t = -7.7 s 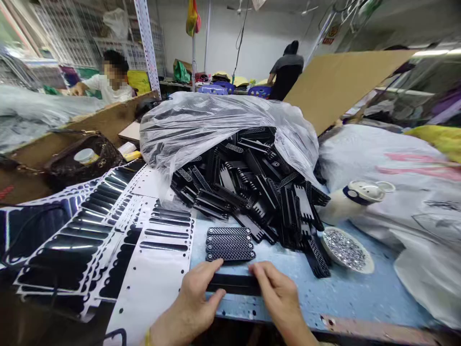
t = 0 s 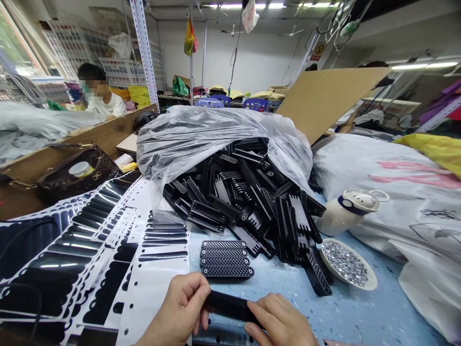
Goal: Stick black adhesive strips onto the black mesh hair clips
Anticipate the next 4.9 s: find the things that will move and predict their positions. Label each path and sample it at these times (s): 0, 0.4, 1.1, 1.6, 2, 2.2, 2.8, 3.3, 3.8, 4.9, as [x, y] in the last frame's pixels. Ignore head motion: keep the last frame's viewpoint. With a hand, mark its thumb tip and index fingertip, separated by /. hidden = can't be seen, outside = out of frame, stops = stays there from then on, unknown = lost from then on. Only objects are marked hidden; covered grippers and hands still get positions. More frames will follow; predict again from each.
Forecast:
black mesh hair clip: [228, 272] [228, 272] [226, 279] [227, 280] [224, 280] stops
black adhesive strip: [233, 307] [234, 307] [247, 281] [231, 279] [224, 278] stops
left hand: [213, 279]/[206, 304] [213, 277]/[208, 297] [203, 280]/[204, 277] [201, 291]/[205, 277] [201, 281]/[209, 272] [201, 280]/[209, 273] [201, 279]/[209, 272] [202, 280]/[209, 273] [201, 275]/[209, 277] [205, 268]/[204, 278]

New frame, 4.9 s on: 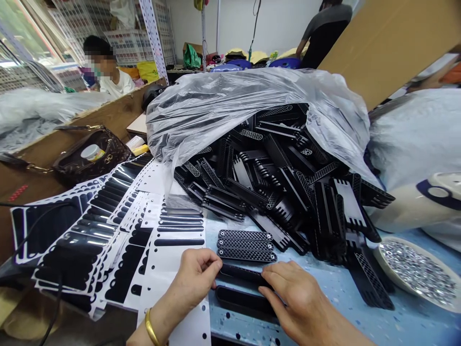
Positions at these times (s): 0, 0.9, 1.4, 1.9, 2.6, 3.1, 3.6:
black mesh hair clip: [244, 277] [246, 279] [248, 279] [247, 281] [252, 282] [257, 291] [265, 282]
black adhesive strip: [244, 275] [246, 277] [248, 277] [247, 279] [252, 280] [257, 289] [265, 280]
left hand: [223, 262]/[223, 271] [223, 262]/[221, 275] [226, 262]/[222, 275] [225, 262]/[221, 275] [226, 262]/[222, 274] [234, 296]/[255, 305] [249, 283]/[273, 274]
right hand: [268, 280]/[263, 293] [268, 281]/[259, 280] [264, 284]/[257, 284] [264, 285]/[256, 282] [315, 281]/[300, 274] [292, 288]/[284, 276] [271, 277]/[278, 291]

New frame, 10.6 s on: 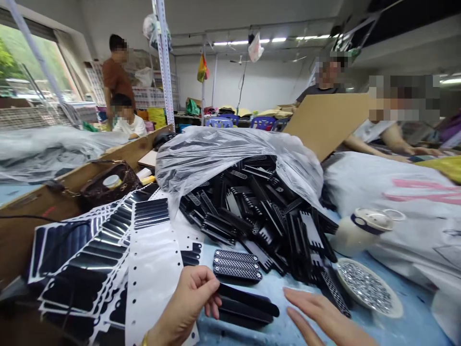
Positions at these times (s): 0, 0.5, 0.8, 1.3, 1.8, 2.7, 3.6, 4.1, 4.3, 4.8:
black adhesive strip: [247, 299] [242, 294] [243, 291] [256, 266] [244, 272] [236, 275] stops
left hand: [226, 276]/[217, 292] [226, 274]/[218, 291] [225, 275]/[222, 285] [221, 295]/[219, 282] [214, 276]/[220, 271] [214, 278]/[221, 271] [214, 278]/[221, 271] [214, 278]/[221, 272] [214, 278]/[220, 272] [214, 266]/[220, 277]

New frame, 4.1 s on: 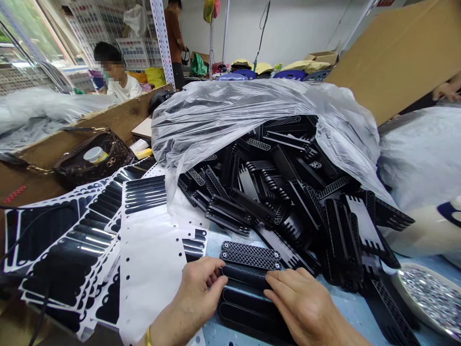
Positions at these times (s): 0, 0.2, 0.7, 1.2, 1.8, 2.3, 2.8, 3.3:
black mesh hair clip: [250, 278] [250, 277] [249, 279] [251, 278] [250, 280] [251, 281] [253, 284] [259, 289]
black adhesive strip: [250, 276] [250, 275] [249, 277] [251, 276] [250, 278] [251, 278] [253, 282] [259, 285]
left hand: [221, 276]/[229, 268] [221, 276]/[228, 268] [221, 264]/[229, 276] [226, 267]/[226, 276] [227, 266]/[223, 278] [226, 268]/[223, 278] [224, 265]/[223, 277] [229, 273]/[227, 287]
right hand: [274, 281]/[262, 286] [271, 280]/[261, 283] [274, 278]/[262, 289] [275, 282]/[266, 296] [268, 286]/[259, 282] [278, 291]/[268, 275] [280, 287]/[279, 283] [274, 280]/[279, 277]

